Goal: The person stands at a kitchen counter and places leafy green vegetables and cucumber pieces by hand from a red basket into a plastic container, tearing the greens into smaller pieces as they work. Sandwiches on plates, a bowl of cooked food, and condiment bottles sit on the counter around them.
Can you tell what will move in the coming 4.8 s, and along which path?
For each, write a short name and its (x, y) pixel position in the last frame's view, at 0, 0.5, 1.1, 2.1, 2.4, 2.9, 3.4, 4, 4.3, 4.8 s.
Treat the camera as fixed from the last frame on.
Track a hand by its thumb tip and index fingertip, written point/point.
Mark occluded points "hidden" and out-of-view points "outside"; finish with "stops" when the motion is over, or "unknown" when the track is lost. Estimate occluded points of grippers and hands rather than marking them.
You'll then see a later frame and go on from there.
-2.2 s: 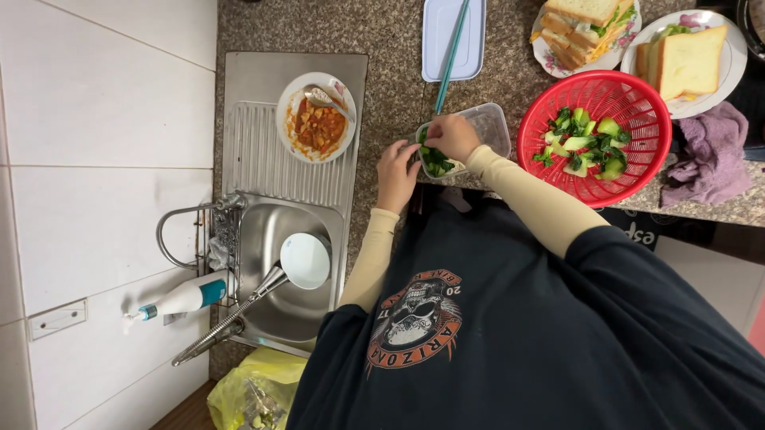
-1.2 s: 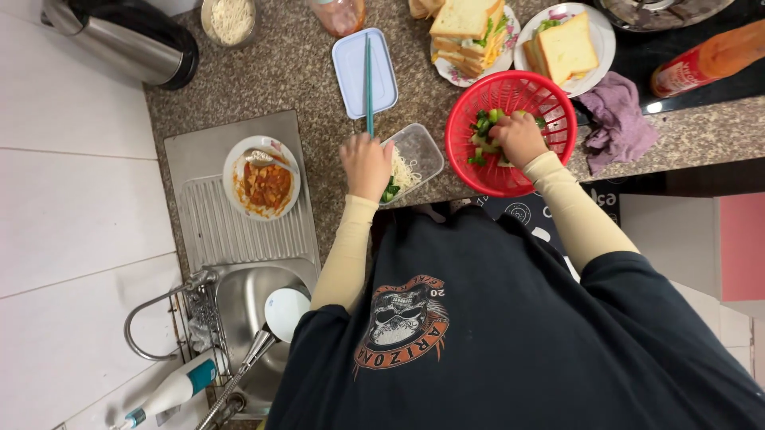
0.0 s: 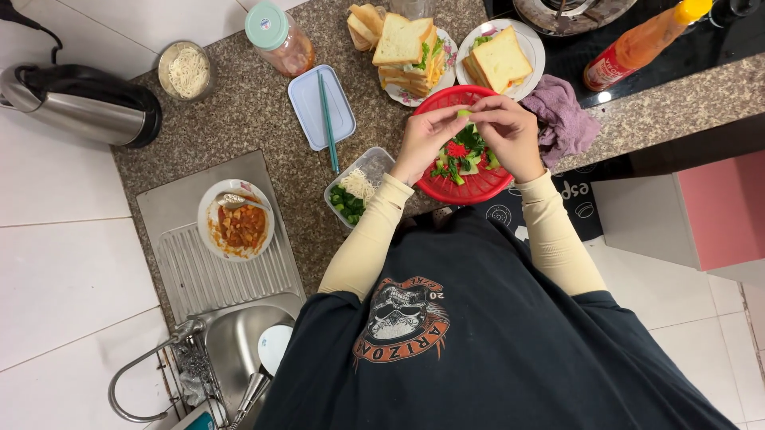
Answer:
bok choy piece: (465, 119) (464, 120) (451, 134) (433, 137) (416, 142) (341, 190) (342, 201) (349, 200) stops
left hand: (462, 121)/(467, 107) (459, 137)/(459, 121) (445, 136)/(450, 124) (430, 140)/(439, 136) (413, 150)/(419, 140) (342, 191)/(339, 181) (340, 205)/(333, 204) (380, 155)/(380, 150) (446, 152)/(445, 143) (447, 121)/(457, 133)
right hand: (477, 123)/(471, 115) (469, 122)/(468, 109) (471, 133)/(460, 131) (444, 142)/(443, 133) (433, 150)/(423, 142) (351, 191)/(351, 186) (351, 204)/(348, 198) (499, 131)/(500, 130) (493, 139)/(495, 132) (468, 145)/(465, 141)

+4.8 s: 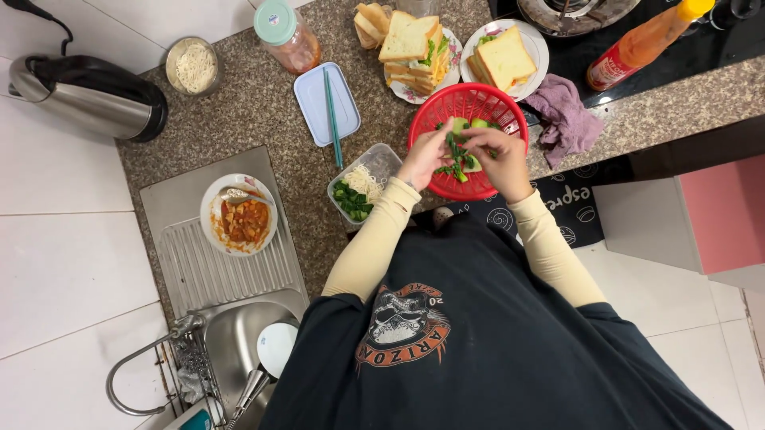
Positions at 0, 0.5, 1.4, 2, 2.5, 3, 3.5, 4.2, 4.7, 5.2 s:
long leafy bok choy piece: (455, 140) (455, 128) (448, 134) (455, 123) (457, 122) (457, 125) (456, 127) (450, 131) (446, 121) (440, 116)
left hand: (449, 124)/(459, 136) (453, 134)/(453, 124) (444, 128)/(448, 120) (443, 127)/(445, 119) (449, 135)/(450, 128) (450, 140)/(455, 135) (451, 155)/(447, 148) (453, 154)/(455, 130) (446, 142)/(444, 115) (440, 130)/(441, 117)
right hand: (470, 148)/(467, 144) (462, 137)/(461, 123) (455, 131)/(453, 121) (465, 120)/(465, 107) (469, 116)/(470, 104) (470, 114)/(472, 102) (470, 115)/(470, 107) (465, 124)/(458, 119) (453, 115)/(454, 92) (450, 116)/(444, 110)

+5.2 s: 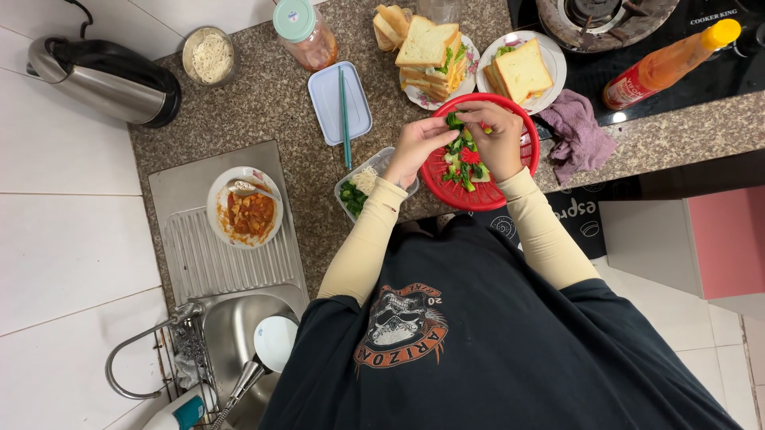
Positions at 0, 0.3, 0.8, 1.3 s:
long leafy bok choy piece: (455, 121) (451, 117) (441, 123) (355, 177)
left hand: (454, 134)/(456, 122) (448, 123)/(452, 115) (440, 133)/(440, 116) (356, 180)/(352, 172)
right hand: (466, 122)/(460, 115) (472, 124)/(459, 119) (450, 126)/(446, 117) (363, 179)/(356, 173)

